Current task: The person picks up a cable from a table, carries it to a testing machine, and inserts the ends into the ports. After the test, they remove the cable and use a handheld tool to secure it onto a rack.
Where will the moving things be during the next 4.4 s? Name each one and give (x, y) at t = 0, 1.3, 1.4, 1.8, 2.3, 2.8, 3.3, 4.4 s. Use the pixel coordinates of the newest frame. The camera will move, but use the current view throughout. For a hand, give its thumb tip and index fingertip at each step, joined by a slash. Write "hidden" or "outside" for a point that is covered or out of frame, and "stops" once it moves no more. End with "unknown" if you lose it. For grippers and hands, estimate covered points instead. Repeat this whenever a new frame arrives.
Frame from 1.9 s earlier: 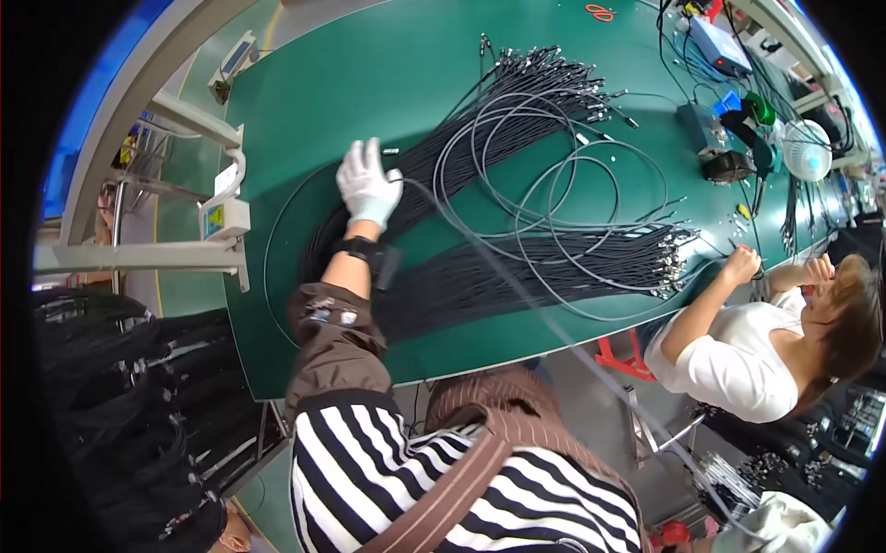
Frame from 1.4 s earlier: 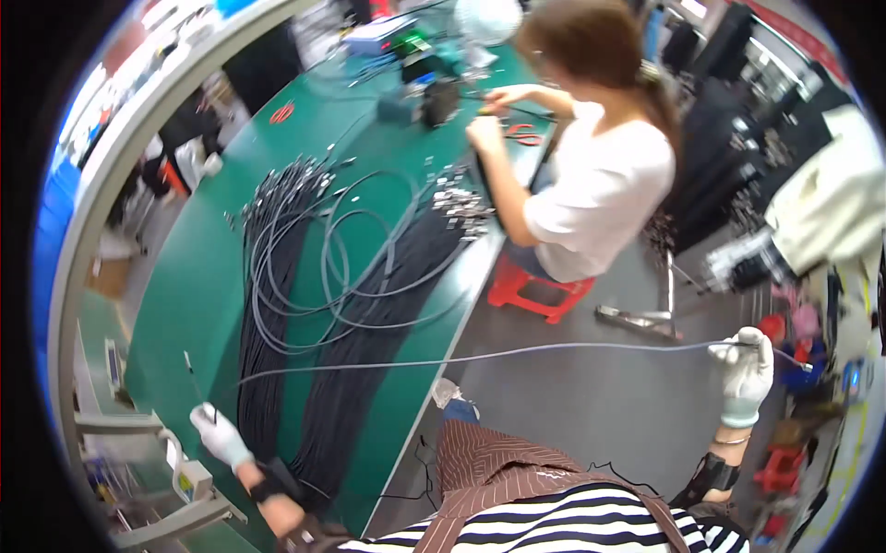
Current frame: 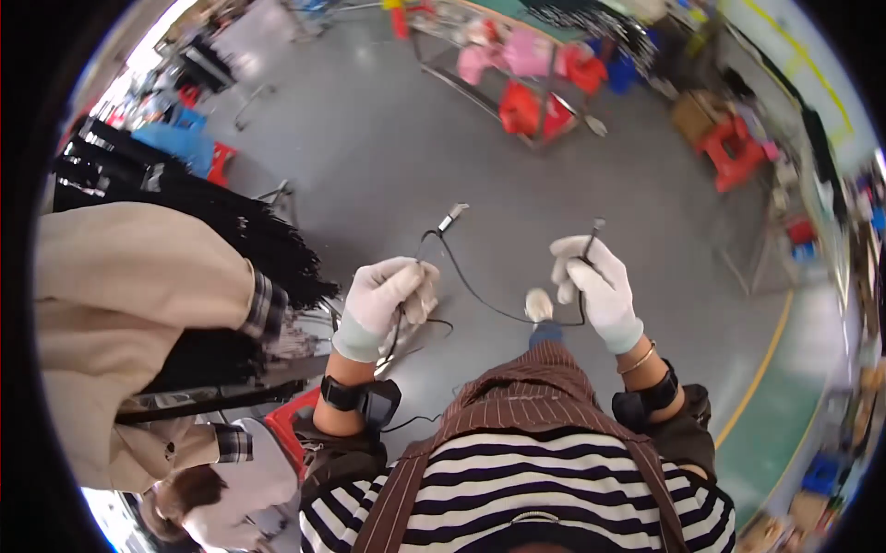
grey cable with metal plugs: (498, 312) (276, 11) (270, 12) (258, 6) (245, 19) (238, 13) (248, 5) outside
left hand: (415, 272)/(432, 284) (264, 31)/(269, 31) (257, 33)/(262, 32) (250, 14)/(254, 14) (240, 19)/(242, 19) (232, 14)/(234, 14) (241, 8)/(243, 8) outside
right hand: (571, 255)/(548, 250) outside outside outside/(265, 0) (243, 19)/(244, 20) (245, 7)/(245, 8) outside outside

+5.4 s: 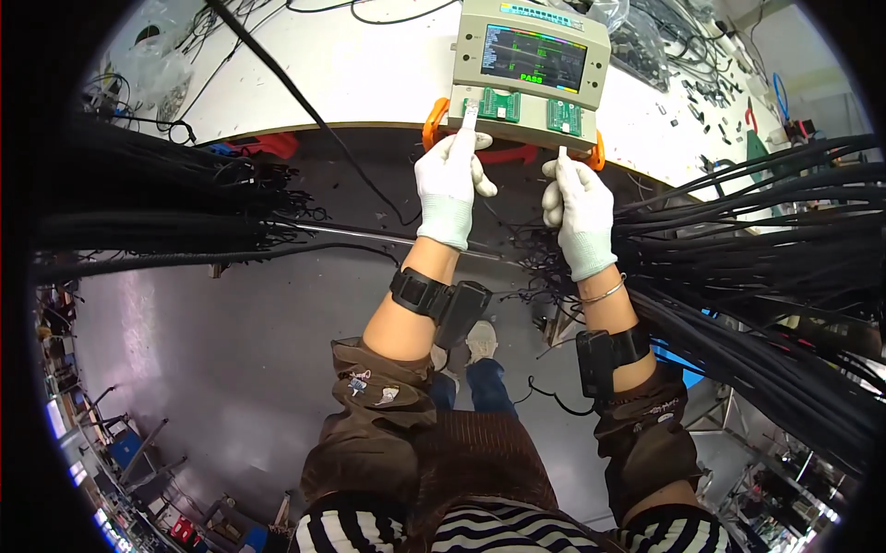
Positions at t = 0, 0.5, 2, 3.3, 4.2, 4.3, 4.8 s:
grey cable with metal plugs: (509, 229) (507, 218) (503, 219) (424, 442) (596, 380) (599, 383) (645, 459)
left hand: (466, 129)/(489, 143) (464, 122)/(487, 137) (464, 129)/(482, 136) (467, 406)/(488, 410) (558, 440)/(552, 442) (569, 430)/(563, 433) (669, 409)/(661, 410)
right hand: (560, 163)/(544, 172) (568, 137)/(553, 150) (575, 133)/(546, 145) (486, 484)/(493, 467) (714, 207)/(712, 196) (710, 200)/(708, 185) (758, 276)/(755, 267)

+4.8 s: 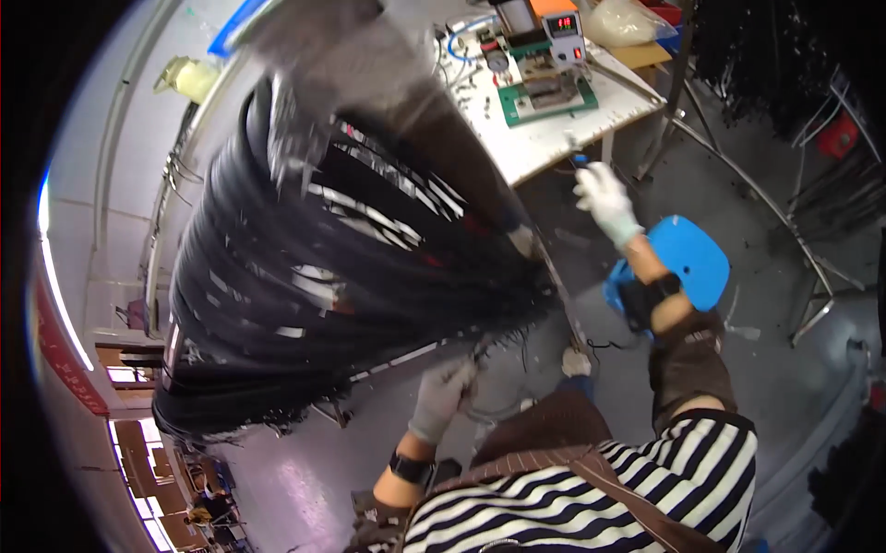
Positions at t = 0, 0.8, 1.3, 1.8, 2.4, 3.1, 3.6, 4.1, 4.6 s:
grey cable with metal plugs: (482, 412) (413, 497) (385, 496) (341, 485) (419, 384) (410, 366) (446, 413) (452, 411) (638, 460)
blue-handled cutters: (580, 160) (447, 457) (403, 462) (409, 455) (556, 378) (579, 399) (590, 183) (512, 152) hidden
left hand: (468, 369)/(478, 372) (409, 461)/(419, 452) (363, 460)/(370, 444) (372, 459)/(377, 449) (380, 261)/(384, 265) (372, 329)/(391, 324) (398, 420)/(412, 421) (418, 433)/(433, 437) (654, 394)/(666, 410)
right hand: (569, 182)/(567, 177) (461, 482)/(452, 453) (420, 476)/(397, 452) (426, 465)/(406, 447) (556, 397)/(559, 378) (576, 420)/(576, 409) (579, 202)/(601, 185) (525, 167)/(526, 144) (651, 488)/(657, 470)

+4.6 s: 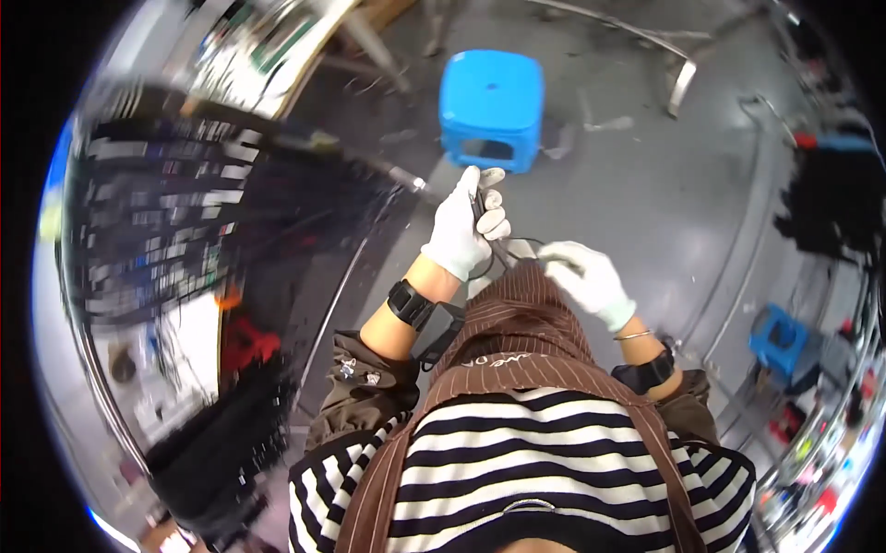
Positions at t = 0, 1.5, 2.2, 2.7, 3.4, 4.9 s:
grey cable with metal plugs: (512, 246) (848, 123) hidden hidden hidden hidden
right hand: (553, 270)/(550, 251) (846, 118)/(843, 116) unknown

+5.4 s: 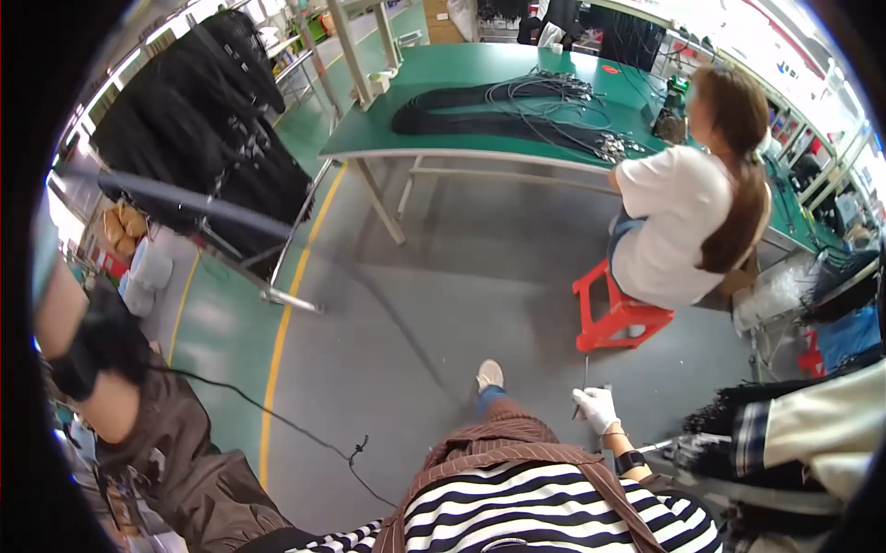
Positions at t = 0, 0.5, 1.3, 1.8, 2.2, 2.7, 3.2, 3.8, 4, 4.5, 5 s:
grey cable with metal plugs: (332, 257) (431, 199) (463, 138) (443, 105) (443, 118) (449, 108) (451, 105) stops
right hand: (576, 394)/(578, 404) (582, 152)/(571, 162) (611, 116)/(608, 117) (608, 127)/(602, 129) (600, 132)/(594, 137) (586, 117)/(581, 123) (583, 107)/(582, 116) (587, 112)/(588, 118) (589, 112)/(589, 120) (598, 118)/(594, 124) (605, 116)/(601, 121)

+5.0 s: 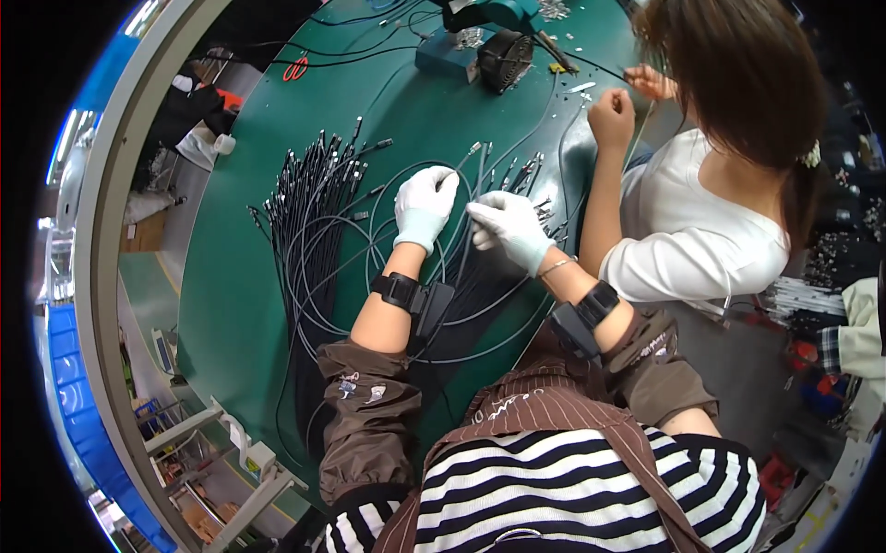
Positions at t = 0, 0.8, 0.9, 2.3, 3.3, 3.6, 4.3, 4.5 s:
grey cable with metal plugs: (317, 409) (288, 250) (258, 265) (218, 317) stops
long looped grey cable: (332, 329) (332, 329) (332, 329) (332, 329) (416, 399) (360, 443) outside outside
left hand: (453, 175)/(448, 174) (281, 291)/(281, 287) (252, 301)/(252, 296) (461, 321)/(454, 304) (404, 402)/(401, 398) (286, 400)/(278, 395) outside outside
right hand: (473, 202)/(476, 214) (463, 132)/(457, 141) (469, 127)/(462, 136) (504, 355)/(494, 355) (530, 278)/(521, 288) (518, 368)/(509, 381) (563, 426)/(565, 433) (499, 471)/(504, 465)

